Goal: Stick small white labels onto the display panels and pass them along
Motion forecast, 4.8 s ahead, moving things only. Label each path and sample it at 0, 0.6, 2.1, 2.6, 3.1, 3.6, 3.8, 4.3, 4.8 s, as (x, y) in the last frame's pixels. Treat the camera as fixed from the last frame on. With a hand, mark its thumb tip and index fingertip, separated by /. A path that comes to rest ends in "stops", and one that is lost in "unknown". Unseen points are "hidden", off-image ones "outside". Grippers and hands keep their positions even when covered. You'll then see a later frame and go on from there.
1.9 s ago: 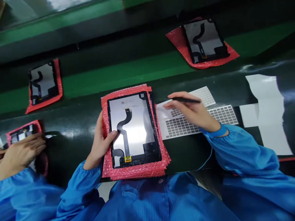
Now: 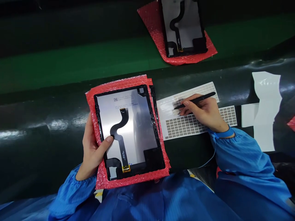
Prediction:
black tweezers: (195, 101) (200, 95) (100, 105) (106, 103) (198, 104) (188, 130) (187, 131) (187, 130) (184, 129)
display panel on red bubble wrap: (130, 132) (129, 135) (111, 134) (123, 133) (131, 133) (129, 131) stops
left hand: (113, 134)/(97, 110) (105, 129)/(85, 104) (102, 132)/(92, 119) (105, 131)/(101, 120) (102, 132)/(105, 120) (101, 133)/(104, 119) (101, 133)/(104, 119) (100, 132)/(103, 119) (100, 131)/(103, 118)
right hand: (183, 101)/(182, 103) (187, 92)/(189, 97) (88, 108)/(95, 112) (90, 107)/(99, 110) (173, 104)/(175, 104) (175, 134)/(176, 133) (173, 134)/(175, 134) (174, 132)/(176, 133) (170, 134)/(174, 133)

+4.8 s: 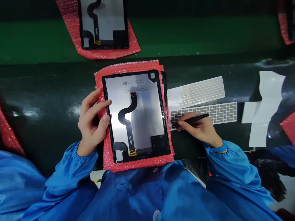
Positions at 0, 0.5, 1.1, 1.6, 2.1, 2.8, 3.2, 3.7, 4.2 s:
black tweezers: (191, 120) (192, 120) (198, 84) (186, 82) (186, 81) (185, 81) (187, 81) (188, 82) (217, 69)
left hand: (109, 114)/(112, 101) (111, 116)/(112, 102) (157, 136)/(158, 120) (162, 126)/(159, 109) (162, 126)/(159, 109) (162, 125)/(161, 104) stops
right hand: (177, 124)/(179, 123) (180, 122)/(181, 123) (186, 84)/(185, 89) (172, 82)/(172, 90) (171, 82)/(172, 89) (170, 83)/(172, 89) (171, 82)/(173, 89) (172, 84)/(173, 90) (205, 66)/(198, 75)

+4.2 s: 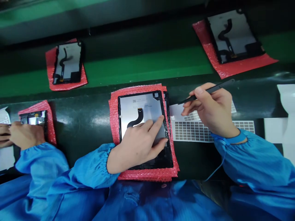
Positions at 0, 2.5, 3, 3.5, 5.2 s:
black tweezers: (206, 91) hidden hidden (212, 109) (207, 113)
display panel on red bubble wrap: (144, 130) (47, 57) stops
display panel on red bubble wrap: (68, 63) (7, 60) (8, 44) (11, 23) (148, 136)
display panel on red bubble wrap: (234, 36) (234, 36) (234, 36) (234, 36) (152, 48)
left hand: (163, 139)/(162, 118) outside unknown

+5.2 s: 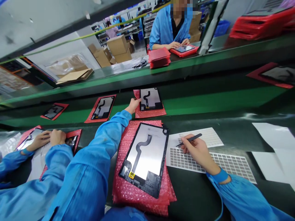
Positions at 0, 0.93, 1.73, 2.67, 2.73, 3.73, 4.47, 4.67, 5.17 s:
black tweezers: (189, 140) (184, 142) (165, 136) (158, 136) (159, 136) (188, 141) (184, 145) (184, 144) (179, 135)
display panel on red bubble wrap: (151, 99) hidden (140, 146) (137, 144) (137, 145) (140, 145) (140, 144) (140, 143) (145, 157)
right hand: (180, 137)/(182, 141) (176, 138)/(175, 135) (157, 136)/(161, 128) (153, 138)/(156, 129) (154, 138)/(157, 129) (178, 140)/(180, 141) (175, 146)/(178, 145) (175, 145)/(177, 145) (172, 136)/(175, 137)

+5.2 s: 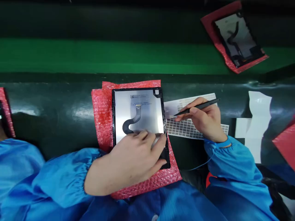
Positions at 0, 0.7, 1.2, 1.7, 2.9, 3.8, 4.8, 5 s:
black tweezers: (197, 107) (186, 102) (185, 102) (195, 98) (199, 106) (125, 95) (129, 93) (151, 84)
display panel on red bubble wrap: (140, 129) (143, 125) (145, 123) (145, 123) (142, 126) (120, 128) (121, 127) (110, 132)
left hand: (164, 158)/(163, 136) (166, 147)/(161, 120) (167, 146)/(164, 118) (167, 145)/(163, 117) (164, 148)/(161, 119) (135, 146)/(141, 127) (138, 154)/(138, 131) (130, 147)/(127, 136)
right hand: (187, 108)/(187, 108) (174, 105)/(175, 106) (174, 104)/(175, 106) (185, 100)/(185, 101) (188, 108)/(191, 108) (112, 97)/(120, 100) (115, 96)/(122, 99) (136, 85)/(141, 90)

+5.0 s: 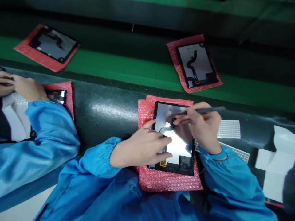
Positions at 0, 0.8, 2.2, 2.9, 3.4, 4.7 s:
black tweezers: (199, 111) (233, 129) (223, 128) (212, 139) (211, 138) (208, 138)
display panel on red bubble wrap: hidden hidden (163, 136) (159, 140) (161, 139) (165, 135)
display panel on red bubble wrap: (172, 139) (181, 150) hidden (146, 75) stops
left hand: (169, 152)/(163, 142) (158, 134)/(151, 124) unknown
right hand: (186, 108)/(188, 112) (225, 124)/(225, 125) (214, 122)/(214, 124) (202, 137)/(204, 136) (199, 138)/(202, 137) (197, 137)/(200, 135)

